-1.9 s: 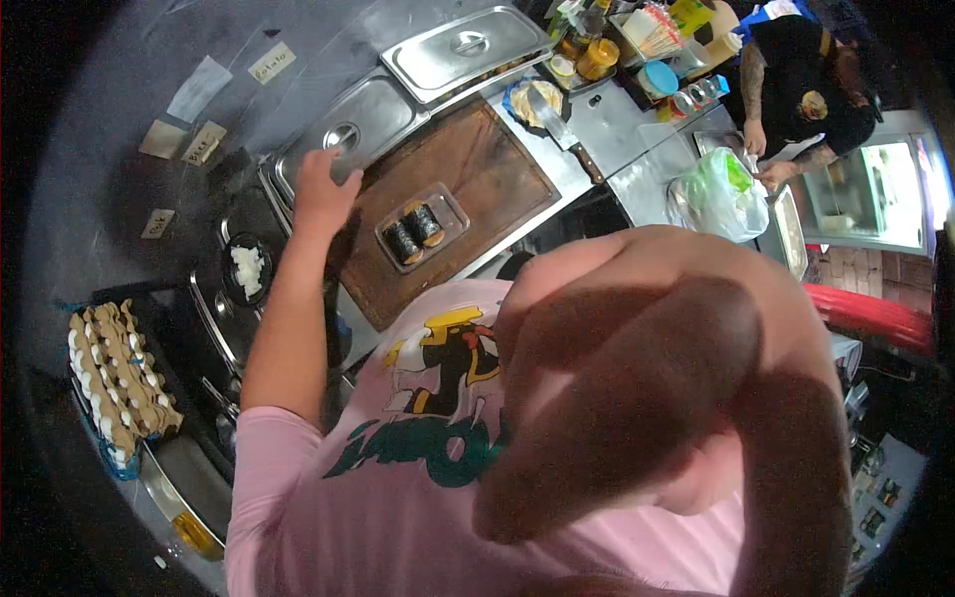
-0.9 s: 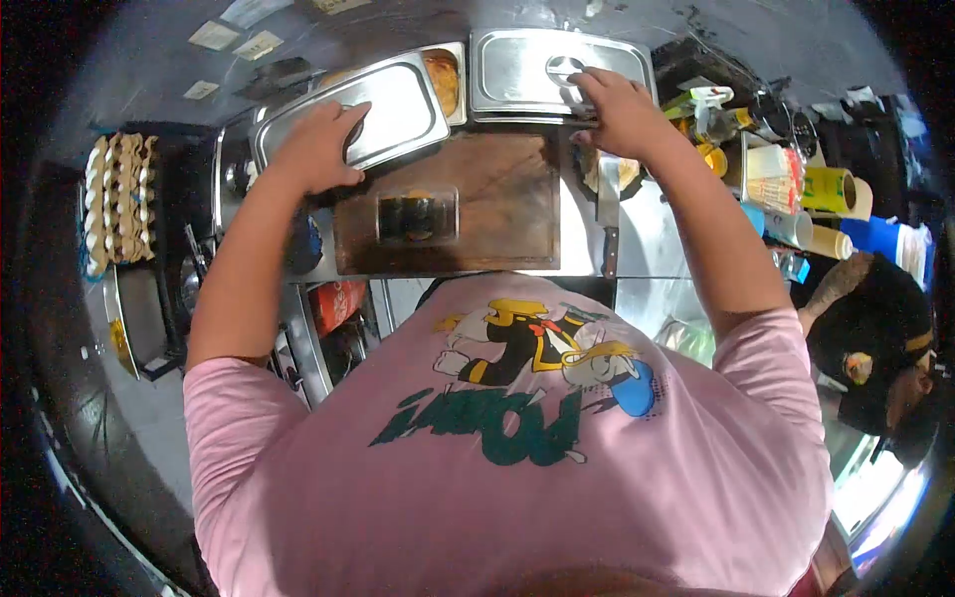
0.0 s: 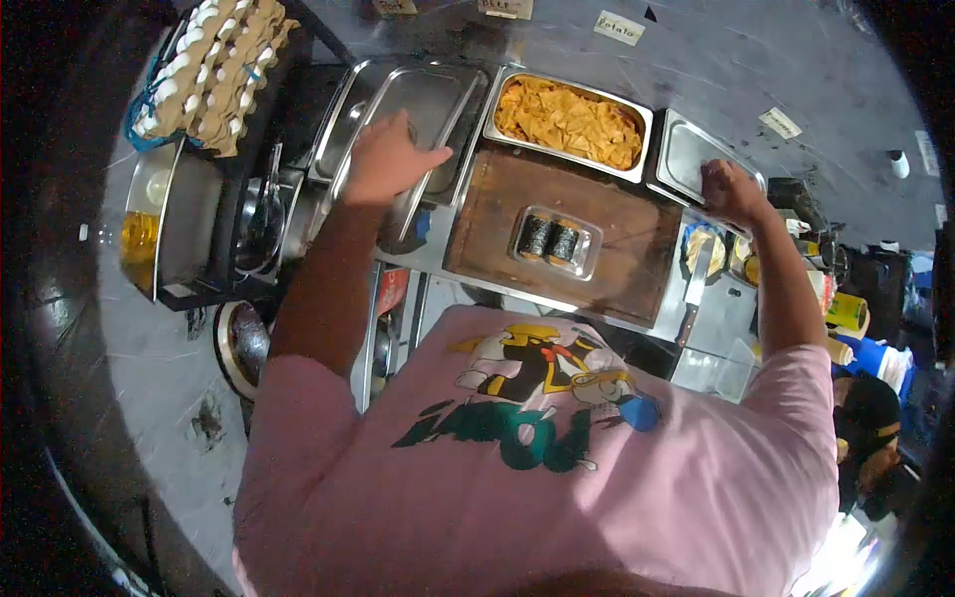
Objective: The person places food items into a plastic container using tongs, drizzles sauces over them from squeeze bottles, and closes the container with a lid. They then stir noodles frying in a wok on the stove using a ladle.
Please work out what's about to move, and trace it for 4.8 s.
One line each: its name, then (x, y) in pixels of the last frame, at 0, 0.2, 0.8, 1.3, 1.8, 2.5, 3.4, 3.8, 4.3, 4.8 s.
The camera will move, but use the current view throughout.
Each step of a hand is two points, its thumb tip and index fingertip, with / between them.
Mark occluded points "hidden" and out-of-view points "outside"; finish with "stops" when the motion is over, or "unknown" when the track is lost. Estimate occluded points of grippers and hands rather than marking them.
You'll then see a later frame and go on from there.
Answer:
steel pan lid: (403, 146) (397, 128) stops
steel pan lid: (710, 167) (687, 149) (553, 109) stops
left hand: (441, 150)/(398, 110) (448, 131)/(407, 95) (428, 132)/(386, 113) (301, 151)/(287, 142) (331, 216)/(320, 190) (294, 333)/(322, 319) (322, 339)/(310, 329) (312, 354)/(324, 343) (303, 405)/(298, 391) (324, 326)/(331, 328)
right hand: (707, 200)/(707, 161) (692, 193)/(687, 148) (548, 145)/(537, 101) (540, 171)/(535, 139) (623, 254)/(630, 226) (594, 233)/(588, 205) (545, 214)/(539, 185) (296, 205)/(280, 193) (272, 187)/(267, 178) (391, 228)/(409, 222)

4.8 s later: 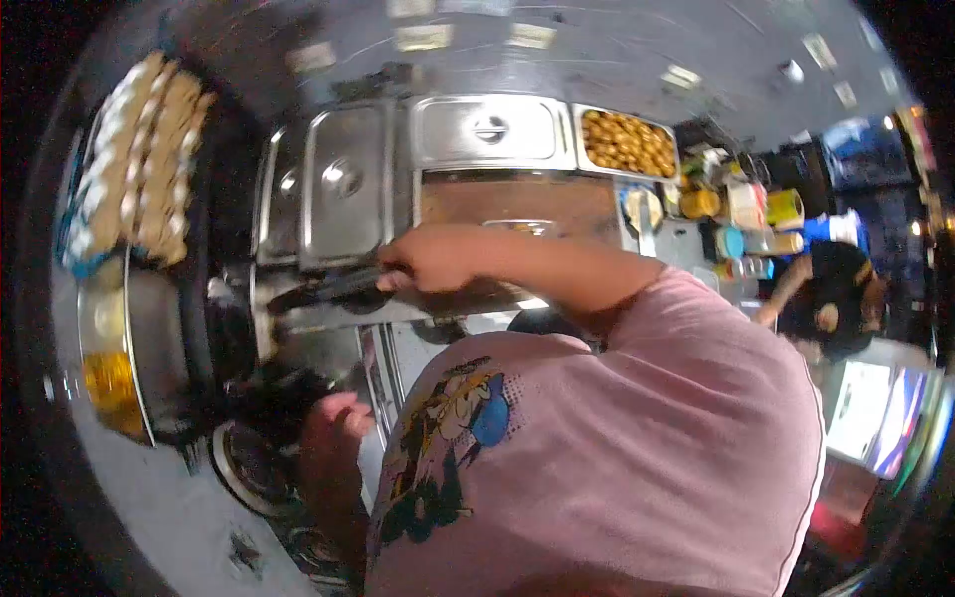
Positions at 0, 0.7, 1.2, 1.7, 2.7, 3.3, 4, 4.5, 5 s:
black-tipped metal tongs: (340, 284) (626, 235) (650, 214) (657, 205) (649, 169) (652, 169) (653, 182) (650, 180) (647, 215)
clear plastic container with sushi rolls: (519, 228) (524, 237) (527, 244) (522, 249) (553, 236) stops
pair of baby potatoes: hidden hidden hidden hidden hidden hidden (632, 148) (629, 150) (630, 175)
left hand: (352, 403)/(355, 403) (610, 222)/(611, 231) (578, 254)/(565, 203) (512, 275)/(531, 211) (525, 242)/(525, 202) (521, 223)/(516, 220) (565, 168)/(578, 133) (559, 173)/(575, 139) (552, 171)/(571, 139)
right hand: (384, 281)/(395, 271) (683, 227)/(666, 235) (668, 249)/(666, 233) (671, 240)/(676, 230) (664, 205)/(669, 194) (669, 202)/(673, 193) (662, 209)/(666, 205) (661, 211)/(666, 203) (655, 244)/(660, 237)

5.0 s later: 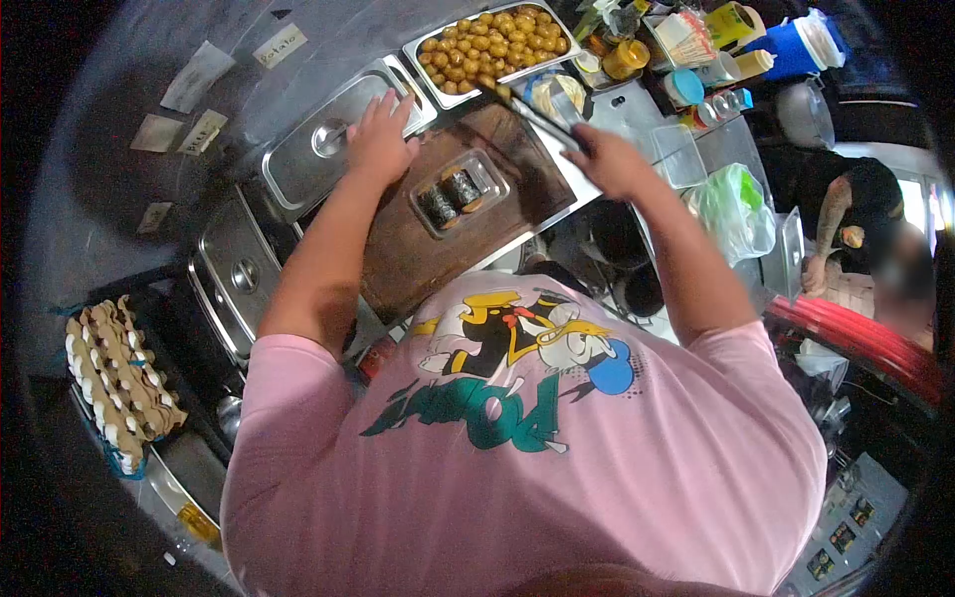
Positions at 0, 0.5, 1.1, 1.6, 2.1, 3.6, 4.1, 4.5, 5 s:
steel pan lid: (331, 140) (332, 141) (332, 138) (342, 136) (340, 132) (308, 142) stops
black-tipped metal tongs: (540, 121) (512, 193) (553, 85) (543, 67) (532, 59) (437, 107) (414, 97) (421, 85) (410, 79)
pair of baby potatoes: (495, 87) (480, 169) stops
baby potato: hidden hidden hidden hidden (496, 45) (477, 178) stops
left hand: (411, 136)/(410, 91) (406, 136)/(409, 93) (402, 136)/(407, 92) (373, 150)/(363, 99) (372, 157)/(362, 101) (321, 170)/(305, 110) stops
right hand: (565, 150)/(573, 135) (539, 230)/(549, 216) (577, 128)/(591, 113) (578, 98)/(586, 81) (564, 84)/(568, 66) (492, 106)/(475, 82) (456, 94)/(445, 82) (465, 85)/(464, 66) (447, 72)/(444, 63)

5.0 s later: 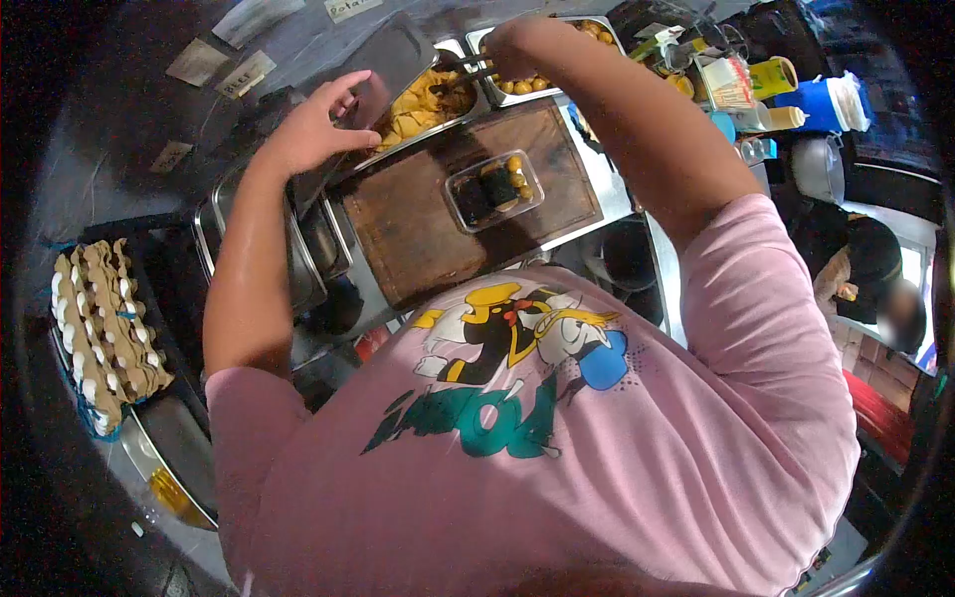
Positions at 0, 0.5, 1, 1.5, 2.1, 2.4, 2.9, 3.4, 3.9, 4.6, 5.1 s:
steel pan lid: (355, 104) (353, 104) (356, 99) (355, 102) (357, 96) (362, 94) (384, 91) (414, 91) stops
black-tipped metal tongs: (475, 69) (477, 75) (478, 86) (488, 69) (500, 74) (504, 81) (578, 177) (562, 216) (570, 226) (571, 211) (571, 197)
bunch of tortilla chips: hidden hidden hidden (449, 75) (449, 68) (447, 70) (526, 138) (517, 170) stops
left hand: (374, 137)/(369, 72) (372, 136)/(367, 72) (372, 131)/(371, 66) (373, 133)/(372, 68) (378, 127)/(376, 63) (379, 125)/(382, 60) (405, 117)/(405, 60) (435, 120)/(430, 65) stops
right hand: (515, 71)/(511, 61) (522, 79)/(526, 70) (517, 103)/(525, 91) (542, 63)/(533, 55) (548, 88)/(545, 80) (546, 102)/(549, 88) (613, 214)/(618, 200) (583, 253)/(592, 243) (586, 265)/(595, 255) (604, 254)/(604, 238) (612, 230)/(607, 222)

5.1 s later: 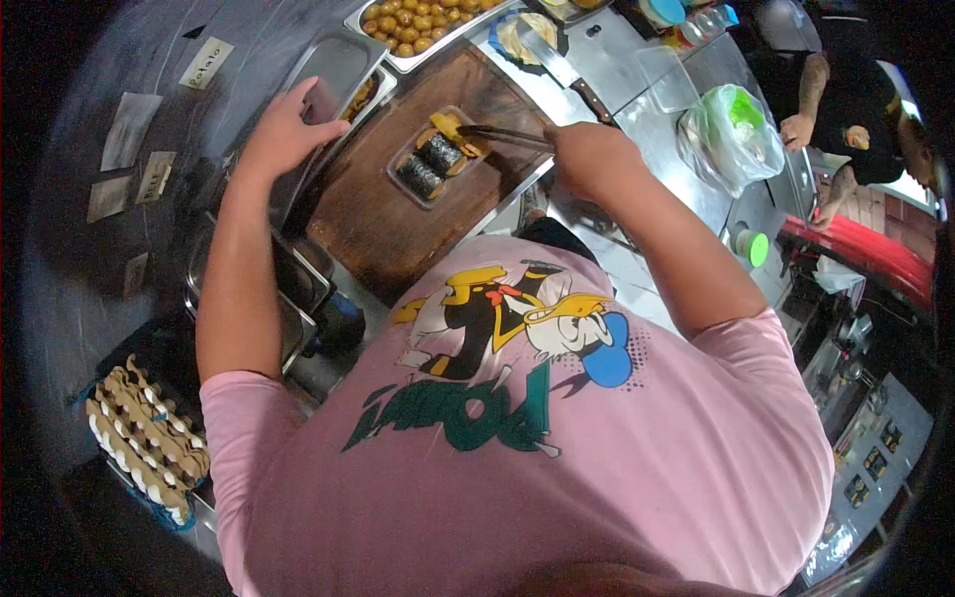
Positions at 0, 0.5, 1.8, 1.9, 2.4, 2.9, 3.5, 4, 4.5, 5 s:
black-tipped metal tongs: (510, 136) (497, 124) (522, 87) (511, 81) (462, 106) (458, 102) (462, 72) (489, 87) (411, 153) (309, 326)
left hand: (341, 122)/(313, 75) (343, 123)/(313, 76) (375, 162)/(335, 145) (406, 201)/(365, 189) (483, 307)/(459, 310) (460, 311)/(433, 315) (463, 313)/(440, 315) (467, 308)/(448, 311) (518, 226)/(515, 216) (432, 332)/(446, 317)
right hand: (568, 155)/(562, 147) (559, 131)/(542, 123) (576, 62)/(557, 59) (552, 47)/(541, 51) (474, 65)/(457, 67) (464, 56)/(449, 59) (484, 21)/(469, 21) (524, 32)/(488, 47) (496, 163)/(474, 169) (333, 361)/(324, 355)

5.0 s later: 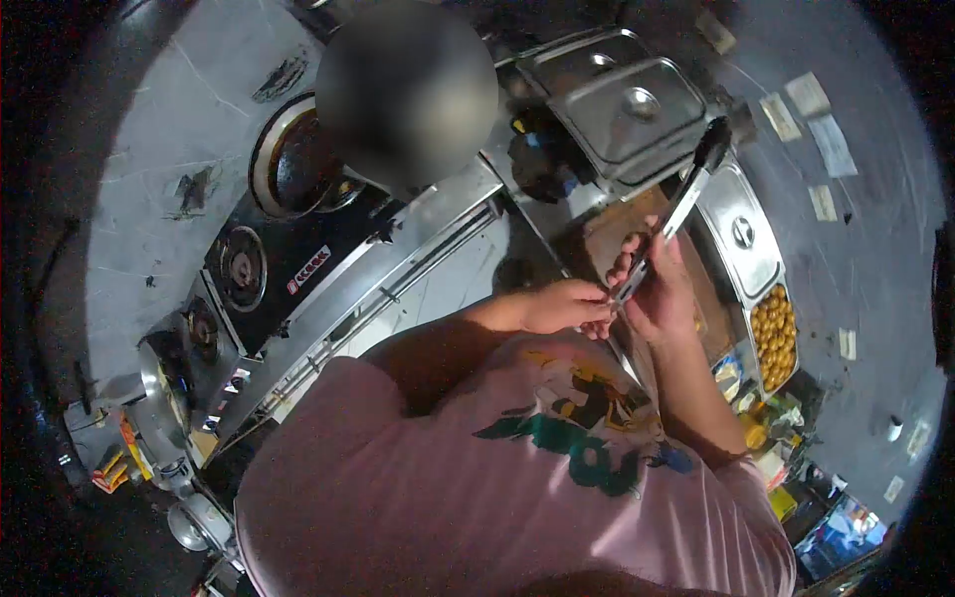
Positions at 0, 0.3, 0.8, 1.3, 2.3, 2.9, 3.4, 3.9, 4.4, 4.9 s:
black-tipped metal tongs: (673, 213) (503, 109) hidden hidden hidden hidden hidden hidden hidden hidden
squeeze bottle of pale sauce: hidden hidden hidden hidden (775, 484) (772, 476) (784, 493) (775, 468) (756, 399) (734, 475)
left hand: (607, 310)/(609, 323) (510, 283)/(515, 273) (420, 279)/(425, 279) (507, 247)/(512, 241) (713, 385)/(715, 381) (708, 386)/(707, 379) (673, 326)/(672, 314) (659, 291)/(667, 278) (707, 351)/(701, 354) (737, 388)/(731, 386)
right hand: (662, 235)/(648, 215) (508, 146)/(525, 142) (447, 97)/(453, 90) (678, 298)/(674, 311) (743, 490)/(721, 491) (776, 472)/(774, 484) (790, 489)/(792, 506) (780, 473)/(782, 461) (768, 408)/(755, 377) (739, 473)/(737, 454)

